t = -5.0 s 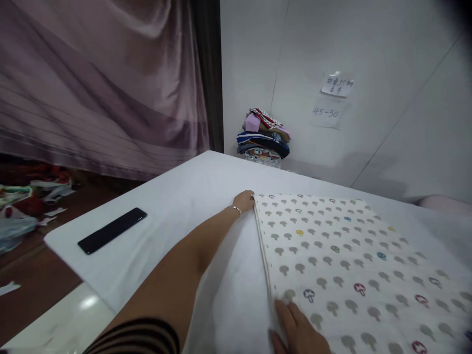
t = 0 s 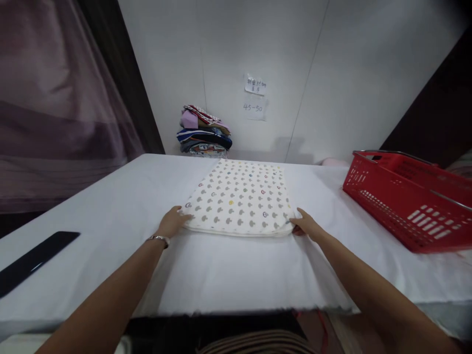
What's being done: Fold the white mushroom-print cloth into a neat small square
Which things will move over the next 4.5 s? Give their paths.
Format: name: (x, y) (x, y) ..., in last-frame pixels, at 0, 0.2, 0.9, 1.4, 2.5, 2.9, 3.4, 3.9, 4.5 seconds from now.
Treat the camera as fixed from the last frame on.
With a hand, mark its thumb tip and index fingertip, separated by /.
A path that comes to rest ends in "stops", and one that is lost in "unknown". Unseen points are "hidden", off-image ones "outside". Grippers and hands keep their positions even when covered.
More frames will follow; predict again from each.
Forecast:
left hand: (189, 214)/(180, 208) (200, 214)/(196, 205) (282, 224)/(282, 230) (281, 223)/(283, 230) (290, 228)/(289, 228) (286, 225)/(288, 225) (291, 231)/(290, 228) (288, 222)/(288, 224) (290, 231)/(291, 230)

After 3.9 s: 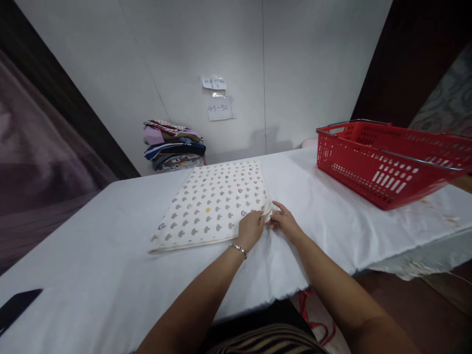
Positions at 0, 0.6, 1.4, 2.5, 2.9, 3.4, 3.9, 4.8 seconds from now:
left hand: (263, 217)/(265, 219) (267, 225)/(269, 223) (235, 231)/(245, 222) (251, 232)/(253, 229) (250, 231)/(252, 234) (251, 234)/(254, 235) (250, 232)/(254, 232) (255, 234)/(257, 237)
right hand: (270, 215)/(272, 202) (268, 215)/(272, 204) (271, 218)/(267, 216) (270, 214)/(268, 213) (269, 214)/(268, 213) (268, 215)/(267, 215) stops

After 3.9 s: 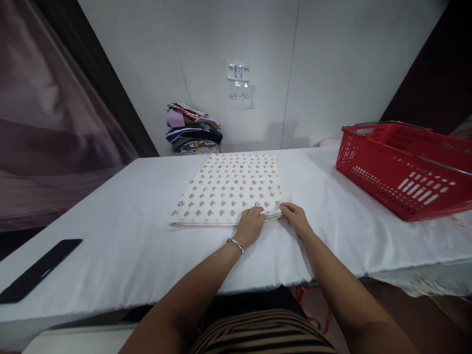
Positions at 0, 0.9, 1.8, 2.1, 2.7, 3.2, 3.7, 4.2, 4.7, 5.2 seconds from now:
left hand: (261, 220)/(265, 220) (266, 222)/(267, 225) (265, 225)/(271, 222) (265, 224)/(267, 218) (217, 221)/(222, 219) (180, 231)/(187, 223) (199, 223)/(202, 224) stops
right hand: (281, 207)/(280, 207) (280, 206)/(279, 208) (285, 210)/(284, 201) (276, 226)/(266, 215) (273, 226)/(269, 222) (271, 230)/(264, 223) (233, 224)/(232, 226) (233, 226)/(234, 229) (237, 226)/(233, 227) (236, 224)/(235, 225)

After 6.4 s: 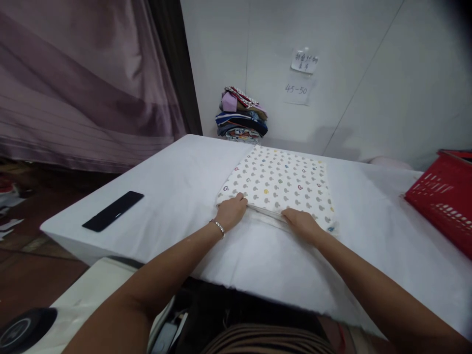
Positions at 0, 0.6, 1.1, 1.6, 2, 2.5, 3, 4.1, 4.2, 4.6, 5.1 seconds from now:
left hand: (243, 205)/(242, 208) (243, 207)/(245, 206) (242, 212)/(244, 210) (246, 206)/(250, 190) (243, 212)/(247, 206) (238, 216)/(245, 211) (236, 213)/(241, 212) (236, 211)/(242, 208) (235, 211)/(240, 209) (235, 212)/(238, 214) (232, 210)/(235, 213)
right hand: (285, 216)/(282, 219) (283, 217)/(280, 223) (287, 226)/(281, 225) (287, 215)/(284, 217) (289, 225)/(281, 218) (291, 234)/(281, 223) (289, 231)/(282, 222) (290, 225)/(286, 225) (289, 225)/(285, 224) (289, 227)/(285, 224) (296, 231)/(287, 220)

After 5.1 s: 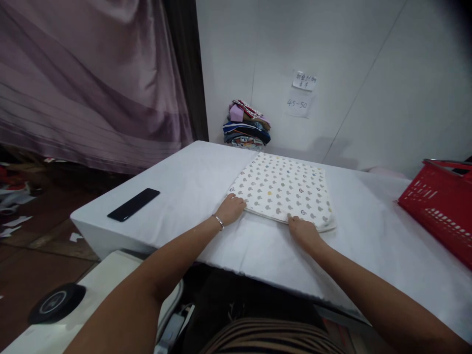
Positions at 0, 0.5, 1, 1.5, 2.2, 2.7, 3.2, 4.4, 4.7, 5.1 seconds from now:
right hand: (297, 226)/(290, 217) (295, 227)/(288, 221) (311, 231)/(303, 224) (332, 225)/(332, 228) (331, 224)/(334, 227) (332, 229)/(336, 231) (328, 225)/(334, 230) (327, 217)/(332, 224) stops

